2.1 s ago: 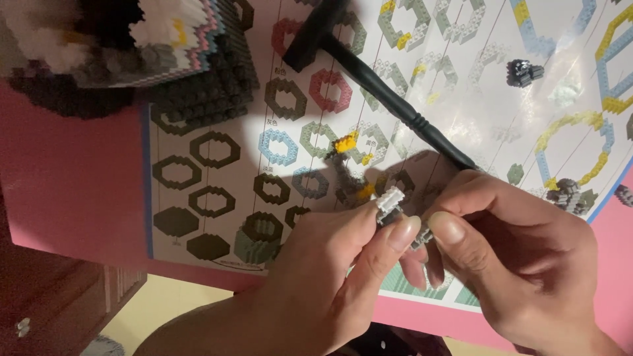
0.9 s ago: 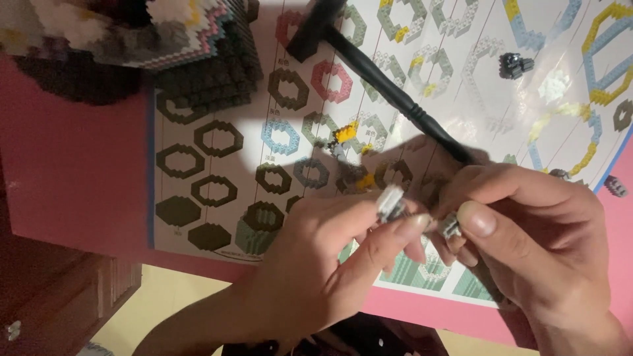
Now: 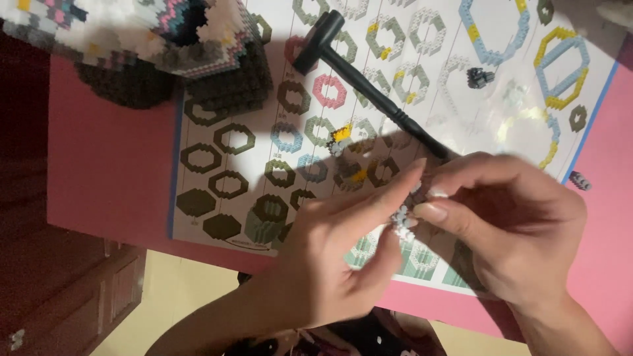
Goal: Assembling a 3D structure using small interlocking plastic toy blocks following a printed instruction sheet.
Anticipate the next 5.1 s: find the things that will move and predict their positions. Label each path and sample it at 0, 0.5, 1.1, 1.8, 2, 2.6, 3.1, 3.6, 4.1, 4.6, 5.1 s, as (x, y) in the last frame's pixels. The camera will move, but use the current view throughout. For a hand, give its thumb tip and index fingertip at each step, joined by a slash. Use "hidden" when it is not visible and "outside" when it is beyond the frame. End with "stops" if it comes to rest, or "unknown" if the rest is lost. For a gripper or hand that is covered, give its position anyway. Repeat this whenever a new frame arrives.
gray block assembly with white end: (405, 217) (408, 199) (416, 194) (414, 193) (413, 191) (412, 190) (411, 188) (412, 189) (411, 193) (417, 232) (405, 210)
small gray block: (423, 196) (443, 189) (433, 197) (430, 194) (430, 194) (428, 192) (424, 190) (423, 187) hidden hidden hidden
left hand: (385, 232)/(416, 165) (405, 228)/(420, 183) (411, 225)/(416, 189) (402, 215)/(411, 181) (402, 212)/(408, 179) (400, 211)/(412, 179) (401, 213)/(408, 180) (402, 214)/(408, 181) (413, 220)/(430, 202) (417, 257)/(422, 227) (397, 246)/(395, 207)
right hand: (425, 213)/(445, 189) (449, 199)/(462, 176) (451, 197)/(460, 183) (445, 191)/(451, 179) (445, 190)/(450, 177) (444, 188)/(447, 176) (438, 189)/(442, 178) (433, 187)/(440, 178) (448, 184)/(448, 170) (435, 229)/(432, 230) (552, 171)/(563, 158)

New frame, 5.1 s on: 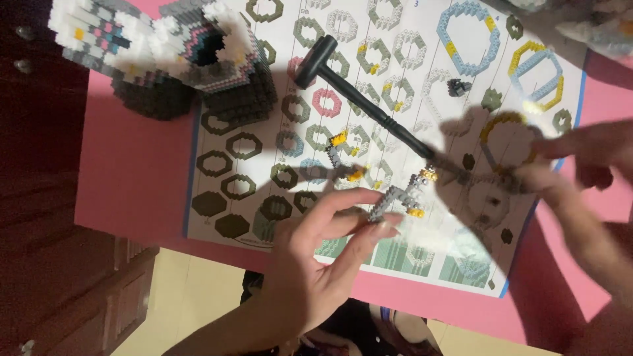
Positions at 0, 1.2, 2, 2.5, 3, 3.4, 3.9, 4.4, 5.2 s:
gray block assembly with white end: (388, 203) (374, 192) stops
gray C-shaped block assembly: (453, 173) (464, 175) (433, 278) (416, 237) (413, 288) (433, 303) (436, 288) (435, 267) (402, 261)
left hand: (380, 233)/(379, 201) (403, 243)/(391, 168) (420, 251)/(427, 256) (385, 229)/(398, 223) (403, 292)/(403, 291) (414, 304)/(413, 305) (412, 291)/(415, 293) (399, 259)/(421, 265) (394, 252)/(404, 264)
right hand: (522, 169)/(532, 157) (436, 213)/(494, 157) (419, 292)/(416, 244) (420, 259)/(419, 258) (410, 288)/(411, 290) (440, 308)/(423, 311) (444, 302)/(428, 303) (458, 285)/(433, 290) (404, 278)/(405, 288)

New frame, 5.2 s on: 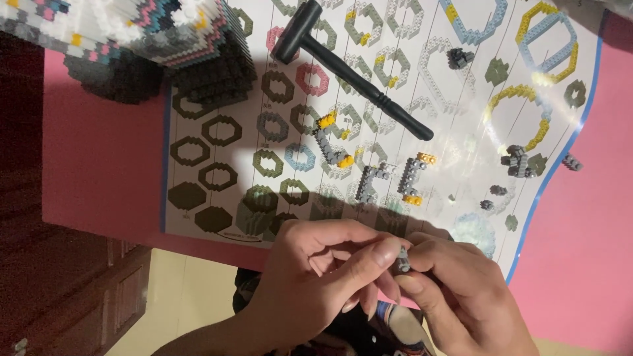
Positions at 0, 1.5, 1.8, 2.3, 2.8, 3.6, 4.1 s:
gray C-shaped block assembly: (403, 260) (411, 256) (417, 238) (401, 238) (384, 248) (385, 253) (400, 253)
left hand: (393, 247)/(404, 259) (394, 240)/(421, 254) (342, 210)/(386, 213) (367, 232)/(383, 260) (350, 224)/(366, 276) (345, 230)/(362, 254) (360, 249)/(379, 269)
right hand: (404, 276)/(406, 285) (413, 268)/(411, 277) (440, 253)/(423, 264) (410, 273)/(413, 249) (399, 272)/(413, 237) (392, 281)/(410, 245) (380, 277)/(426, 258)

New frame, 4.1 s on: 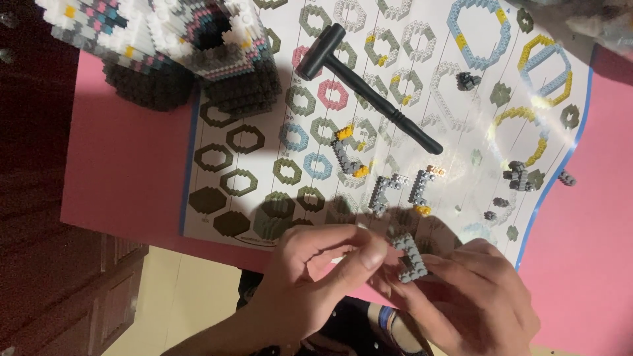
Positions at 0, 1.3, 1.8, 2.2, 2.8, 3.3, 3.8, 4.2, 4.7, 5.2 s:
gray C-shaped block assembly: (411, 257) (435, 208) (433, 184) (431, 178) (430, 174) (427, 175) (428, 176) (429, 181) (440, 190) (450, 216)
left hand: (380, 252)/(394, 272) (411, 208)/(414, 210) (419, 202)/(422, 174) (408, 186)/(421, 169) (410, 192)/(415, 173) (406, 197)/(412, 175) (403, 202)/(413, 177) (413, 197)/(411, 182) (413, 204)/(419, 193) (451, 226)/(439, 202)
right hand: (390, 281)/(434, 263) (418, 230)/(437, 185) (423, 211)/(440, 170) (429, 202)/(437, 157) (425, 215)/(441, 162) (424, 218)/(443, 165) (424, 223)/(445, 171) (428, 227)/(447, 174) (439, 207)/(449, 190) (473, 208)/(462, 209)

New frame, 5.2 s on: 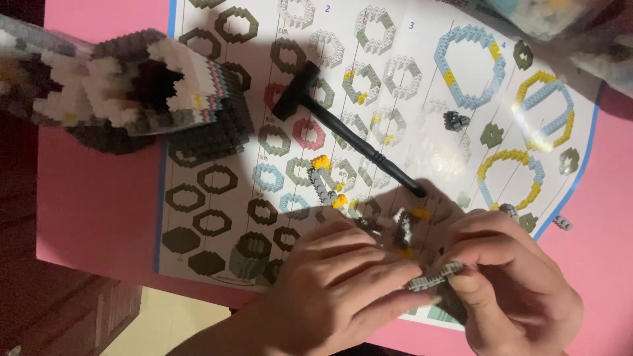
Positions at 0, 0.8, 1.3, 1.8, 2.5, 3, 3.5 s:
gray C-shaped block assembly: (435, 277) (424, 313) (406, 273) (429, 286) (402, 260) (411, 244) (410, 246)
left hand: (434, 292)/(422, 266) (395, 321)/(416, 284) (379, 279)/(389, 243) (415, 321)/(421, 277) (406, 273)/(404, 258) (410, 254)/(414, 223) (386, 262)/(410, 219)
right hand: (460, 270)/(451, 263) (447, 311)/(452, 305) (406, 297)/(429, 267) (442, 284)/(441, 253) (410, 297)/(426, 260) (415, 270)/(439, 246) (419, 267)/(428, 246)

